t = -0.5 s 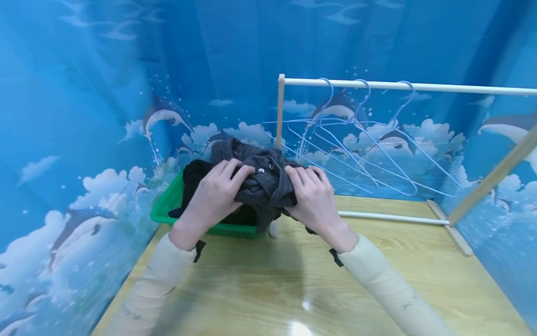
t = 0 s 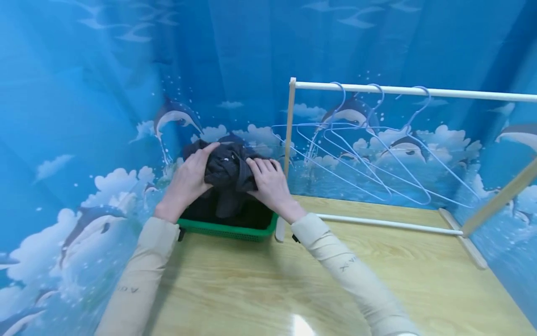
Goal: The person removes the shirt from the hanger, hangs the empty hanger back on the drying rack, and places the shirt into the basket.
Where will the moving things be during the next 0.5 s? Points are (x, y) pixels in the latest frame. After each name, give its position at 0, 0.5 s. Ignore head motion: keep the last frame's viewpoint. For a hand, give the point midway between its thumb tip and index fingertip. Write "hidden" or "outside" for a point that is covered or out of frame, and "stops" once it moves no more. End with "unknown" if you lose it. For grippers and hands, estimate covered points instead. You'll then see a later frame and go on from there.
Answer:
dark gray shirt: (227, 172) (229, 199)
left hand: (217, 163) (211, 198)
right hand: (244, 176) (244, 205)

